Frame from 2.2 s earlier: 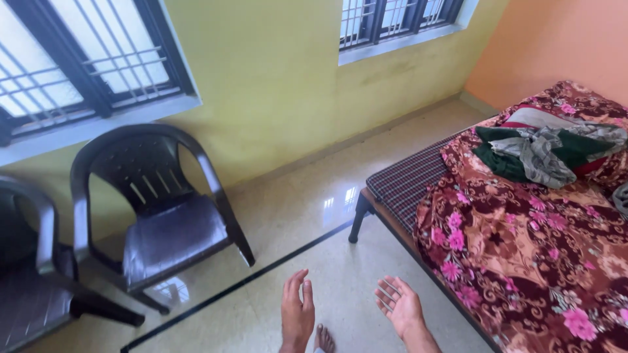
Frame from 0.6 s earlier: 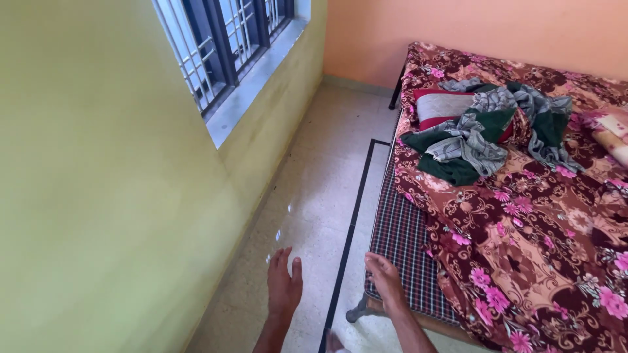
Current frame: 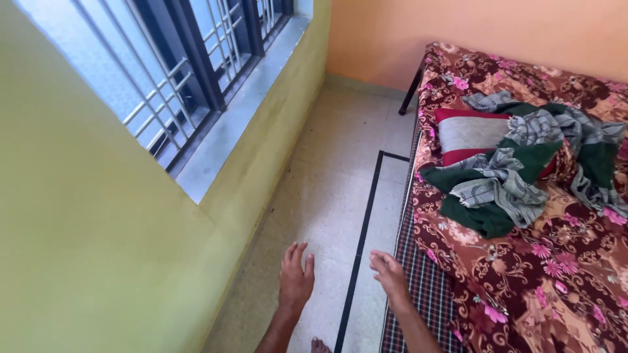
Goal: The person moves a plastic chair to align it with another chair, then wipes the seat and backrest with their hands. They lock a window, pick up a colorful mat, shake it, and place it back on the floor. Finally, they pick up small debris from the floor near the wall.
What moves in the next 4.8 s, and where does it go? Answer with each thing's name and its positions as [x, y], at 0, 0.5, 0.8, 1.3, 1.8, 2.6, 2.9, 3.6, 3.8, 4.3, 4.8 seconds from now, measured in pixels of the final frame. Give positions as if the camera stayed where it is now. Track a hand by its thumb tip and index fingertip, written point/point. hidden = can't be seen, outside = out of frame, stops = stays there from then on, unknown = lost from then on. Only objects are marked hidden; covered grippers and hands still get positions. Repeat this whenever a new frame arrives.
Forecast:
small stick-like debris bits: hidden [366, 119] [366, 119] [366, 119] [366, 119] [367, 120] [367, 120] [359, 122] [355, 123] [345, 119] [334, 120]
left hand: [309, 255]/[303, 244] [303, 183]/[298, 177] [314, 137]/[311, 133] [343, 97]/[340, 95] [349, 98]/[347, 97] [320, 127]/[317, 122] [316, 126]/[317, 125] [325, 127]/[324, 123] [338, 122]/[336, 120] [342, 115]/[340, 112] [322, 117]/[321, 116]
right hand: [373, 256]/[370, 253] [360, 182]/[356, 185] [360, 140]/[358, 142] [372, 112]/[372, 114] [376, 111]/[377, 111] [370, 122]/[366, 116] [367, 121]/[366, 120] [358, 121]/[357, 119] [355, 120]/[353, 120] [343, 114]/[340, 117] [335, 116]/[331, 118]

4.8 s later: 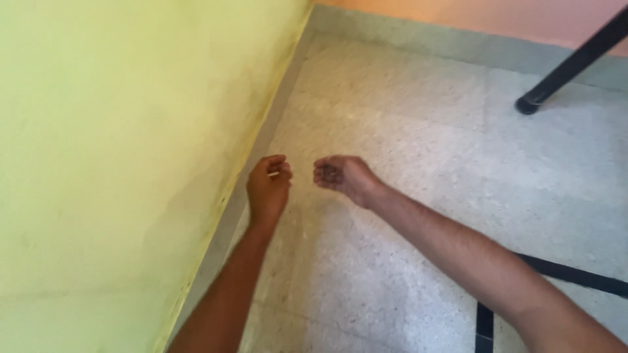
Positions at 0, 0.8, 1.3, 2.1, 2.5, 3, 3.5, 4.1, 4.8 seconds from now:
small stick-like debris bits: [330, 175] [323, 192] [317, 200] [278, 247] [248, 262] [253, 259] [251, 285] [249, 319] outside
left hand: [284, 167]/[283, 160] [226, 274]/[226, 260] [246, 259]/[256, 244] [242, 285]/[247, 266] [226, 274]/[224, 253] [192, 319]/[195, 310] outside outside outside
right hand: [331, 159]/[318, 167] [319, 177]/[309, 187] [313, 180]/[304, 196] [270, 224]/[265, 243] [232, 235]/[230, 248] [236, 256]/[244, 261] [251, 272]/[252, 269] [239, 319]/[242, 316] outside

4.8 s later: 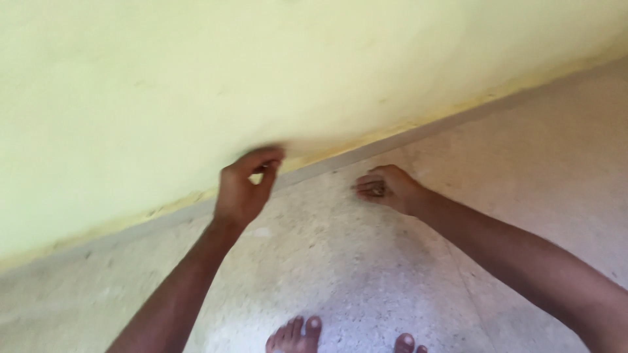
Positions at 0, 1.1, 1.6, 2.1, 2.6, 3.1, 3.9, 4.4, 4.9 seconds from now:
small stick-like debris bits: [376, 189] [296, 216] [282, 228] [192, 273] [163, 302] [269, 239] [554, 239] [563, 326] [527, 322]
left hand: [274, 162]/[278, 150] [258, 217]/[259, 209] [196, 248]/[195, 239] outside [105, 328]/[107, 325] [245, 243]/[244, 231] [592, 235]/[600, 225] [599, 272]/[608, 271] [573, 273]/[589, 271]
right hand: [371, 170]/[360, 182] [285, 186]/[277, 214] [273, 208]/[267, 227] [178, 250]/[172, 274] [151, 281]/[143, 299] [262, 213]/[251, 222] [588, 252]/[579, 229] [596, 341]/[582, 318] [555, 338]/[553, 320]

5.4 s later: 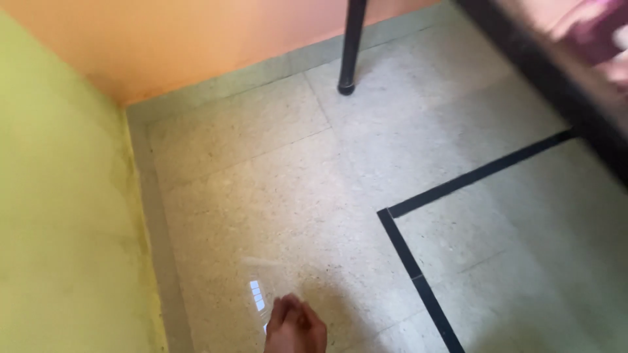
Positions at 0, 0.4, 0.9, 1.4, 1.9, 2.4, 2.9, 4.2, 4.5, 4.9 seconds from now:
small stick-like debris bits: [357, 292] [345, 323] hidden hidden hidden hidden hidden hidden hidden hidden
left hand: [304, 306]/[297, 301] [293, 336]/[289, 317] unknown
right hand: [330, 298]/[315, 292] [359, 300]/[329, 291] unknown

